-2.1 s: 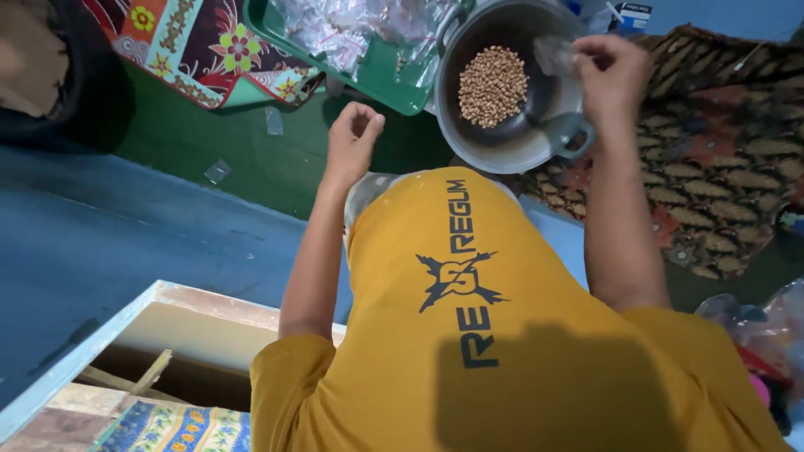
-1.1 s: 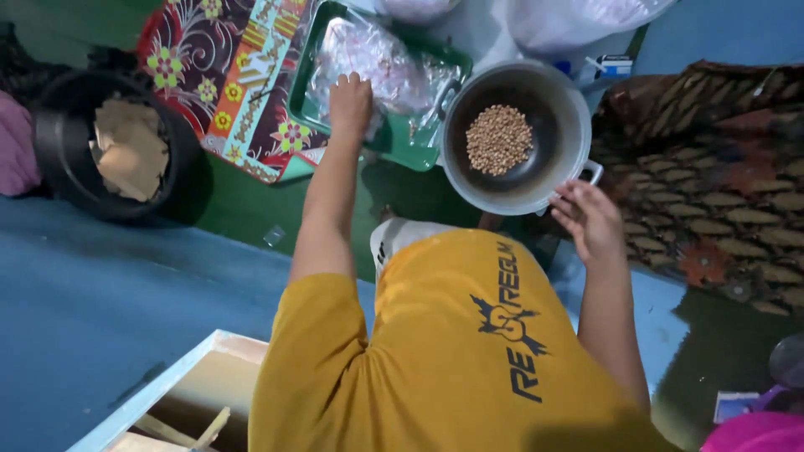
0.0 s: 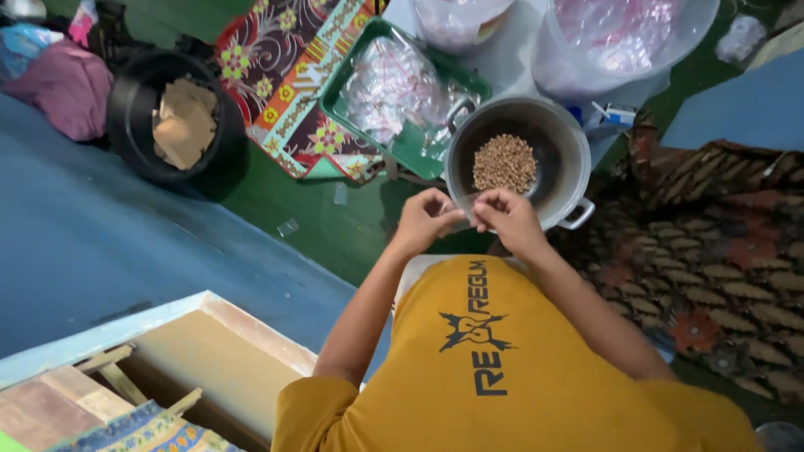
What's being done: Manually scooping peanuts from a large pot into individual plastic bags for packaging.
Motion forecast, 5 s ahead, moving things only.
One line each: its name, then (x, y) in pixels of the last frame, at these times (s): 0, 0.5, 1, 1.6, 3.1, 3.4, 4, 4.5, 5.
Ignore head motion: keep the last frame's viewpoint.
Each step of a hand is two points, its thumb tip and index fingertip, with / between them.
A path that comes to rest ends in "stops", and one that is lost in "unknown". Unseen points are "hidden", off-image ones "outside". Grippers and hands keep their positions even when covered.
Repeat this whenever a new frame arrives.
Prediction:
small clear plastic bag: (464, 215) (485, 217) (471, 211) (471, 200) (503, 166) (521, 160) (627, 89) hidden hidden
left hand: (462, 215)/(451, 209) (478, 229)/(480, 222) (472, 226)/(471, 222) (463, 203)/(457, 209) (469, 175)/(462, 182) (446, 176)/(441, 183) (410, 182)/(407, 187) (399, 146)/(395, 133) (378, 119)/(377, 115)
right hand: (478, 206)/(478, 201) (485, 222)/(484, 196) (474, 217)/(476, 211) (476, 210)/(479, 207) (539, 167)/(537, 161) (544, 158)/(546, 150) (659, 89)/(659, 83) (572, 156)/(571, 145) (569, 198)/(570, 190)

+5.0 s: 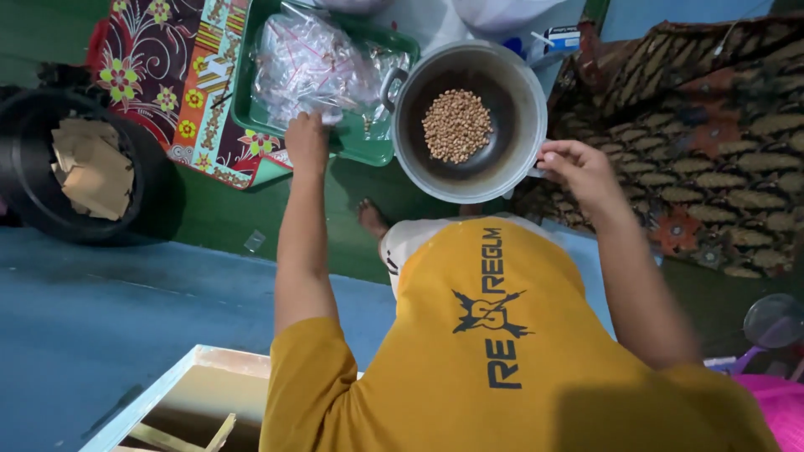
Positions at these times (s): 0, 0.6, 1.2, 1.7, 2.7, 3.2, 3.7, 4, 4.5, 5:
small clear plastic bag: hidden (355, 120) (435, 190) (492, 188) (428, 211) (452, 197) (458, 208) (433, 219) (411, 223) (438, 211)
left hand: (320, 127)/(317, 124) (355, 119)/(338, 117) (424, 177)/(425, 179) (414, 191)/(424, 187) (429, 226)/(413, 201) (460, 214)/(453, 212) (478, 222)/(468, 214) (432, 223)/(430, 218) (411, 228)/(411, 221) (452, 228)/(445, 222)
right hand: (546, 155)/(544, 146) (466, 177)/(465, 155) (455, 186)/(455, 180) (488, 182)/(486, 174) (436, 208)/(434, 200) (457, 211)/(469, 200) (468, 212)/(465, 205) (433, 218)/(433, 209) (414, 232)/(414, 220) (446, 220)/(447, 219)

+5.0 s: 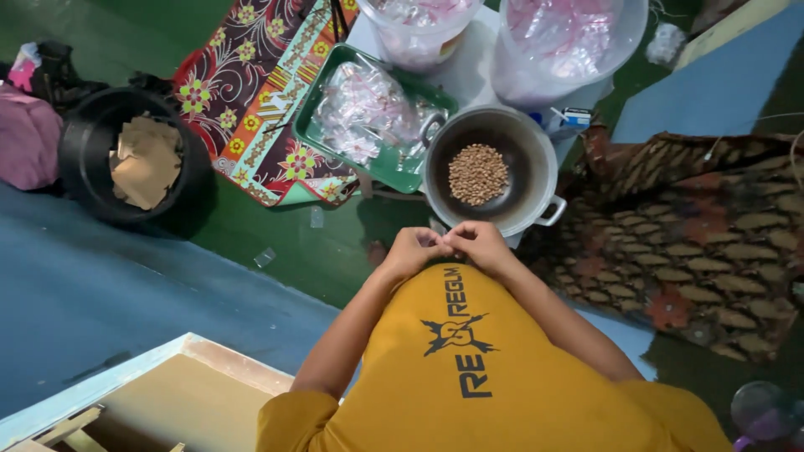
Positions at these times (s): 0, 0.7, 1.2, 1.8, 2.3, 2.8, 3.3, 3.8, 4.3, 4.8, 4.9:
small clear plastic bag: (441, 234) (453, 216) (503, 176) (482, 163) (525, 137) hidden hidden hidden hidden hidden hidden
small clear plastic bag: hidden hidden (442, 206) (432, 202) (416, 209) (401, 215) (414, 201) (417, 202) (450, 213) (469, 235) (464, 237)
left hand: (450, 252)/(444, 247) (439, 220)/(438, 229) (439, 207)/(439, 213) (434, 201)/(432, 205) (411, 203)/(410, 208) (396, 203)/(408, 195) (402, 197)/(415, 187) (400, 213)/(403, 207) (446, 232)/(442, 228) (467, 232)/(465, 233) (464, 230)/(461, 236)
right hand: (447, 241)/(447, 241) (464, 218)/(469, 194) (510, 170)/(510, 166) (502, 165)/(501, 158) (541, 135)/(536, 125) (517, 121)/(536, 111) (418, 208)/(417, 201) (433, 206)/(444, 190) (445, 227)/(455, 230) (470, 229)/(468, 225) (467, 232)/(467, 226)

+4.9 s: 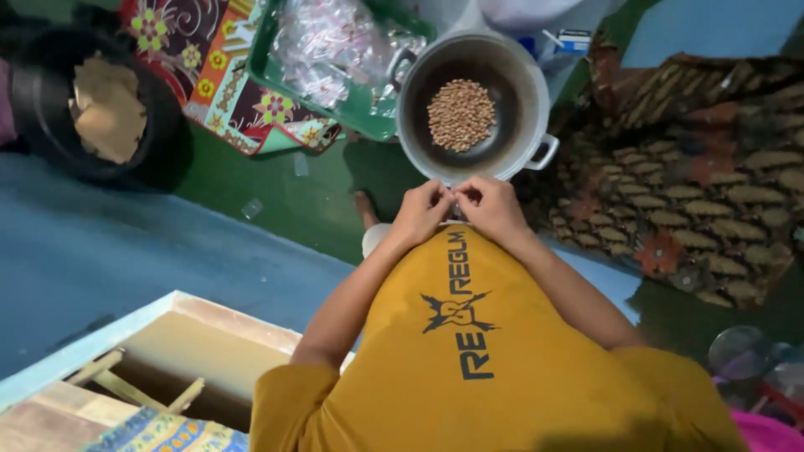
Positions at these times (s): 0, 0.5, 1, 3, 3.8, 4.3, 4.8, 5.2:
small clear plastic bag: (454, 205) (424, 183) (425, 155) (531, 120) hidden hidden hidden hidden
small clear plastic bag: hidden hidden hidden hidden hidden (324, 86) (427, 164) (438, 166)
left hand: (453, 198)/(450, 203) (419, 187)/(420, 198) (389, 194)/(388, 202) (380, 201)/(382, 179) (334, 110)/(330, 93) (335, 95)/(315, 101) (427, 170)/(410, 162) (433, 187)/(423, 174)
right hand: (457, 198)/(458, 192) (429, 193)/(423, 176) (415, 184)/(420, 157) (534, 100)/(545, 93) (579, 29)/(599, 14) (452, 163)/(453, 152) (434, 172)/(437, 157) (445, 158)/(445, 160)

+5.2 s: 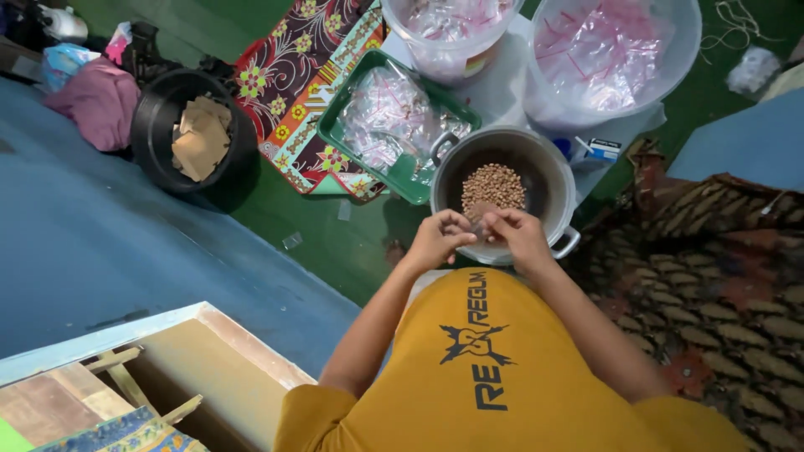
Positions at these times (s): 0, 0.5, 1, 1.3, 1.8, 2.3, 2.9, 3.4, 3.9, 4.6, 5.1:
small clear plastic bag: (480, 221) (464, 225) (449, 227) (454, 217) (469, 225) (529, 166) (563, 164) (555, 173) hidden hidden hidden
left hand: (472, 239)/(465, 226) (455, 228)/(457, 226) (450, 237)/(445, 232) (445, 225)/(448, 228) (455, 224)/(450, 226) (448, 220)/(445, 219) (413, 226)/(411, 229) (436, 223)/(432, 225) (436, 219)/(434, 218) (402, 142)/(402, 126) (445, 191)/(457, 179)
right hand: (487, 215)/(487, 218) (468, 225)/(480, 209) (454, 228)/(456, 224) (456, 230)/(459, 226) (488, 217)/(479, 213) (565, 167)/(563, 165) (573, 160)/(570, 148) (577, 163)/(573, 156) unknown

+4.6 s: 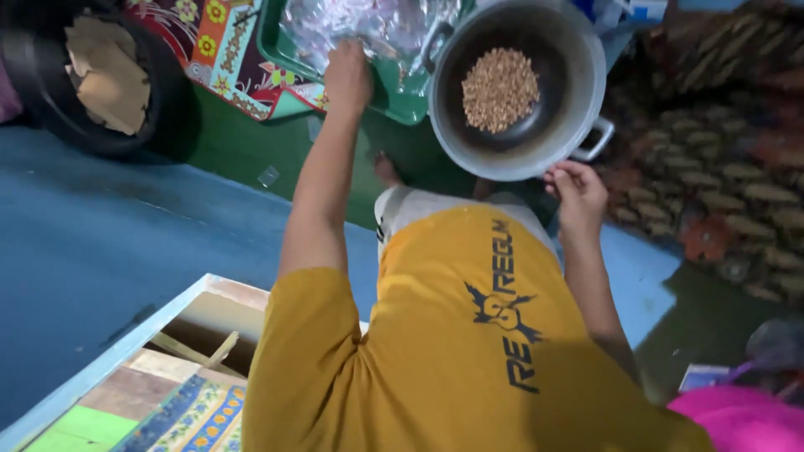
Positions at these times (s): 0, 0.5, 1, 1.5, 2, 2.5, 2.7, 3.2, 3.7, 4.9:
small clear plastic bag: hidden (439, 131) (451, 181) (456, 172) (439, 177) (446, 171) (456, 170) (500, 98) (525, 110) (519, 104)
left hand: (360, 64)/(356, 42) (427, 138)/(439, 121) (439, 193)/(438, 185) (455, 181)/(451, 178) (435, 178)/(435, 184) (430, 180)/(422, 185) (437, 176)/(431, 181) (434, 179)/(430, 173) (393, 182)/(393, 180) (404, 181)/(402, 179)
right hand: (561, 173)/(559, 166) (462, 186)/(492, 109) (471, 192)/(466, 178) (457, 176)/(460, 170) (446, 174)/(446, 167) (466, 162)/(462, 139) (487, 157)/(479, 149) (503, 111)/(506, 98) (535, 99)/(535, 88) (535, 95)/(534, 84)

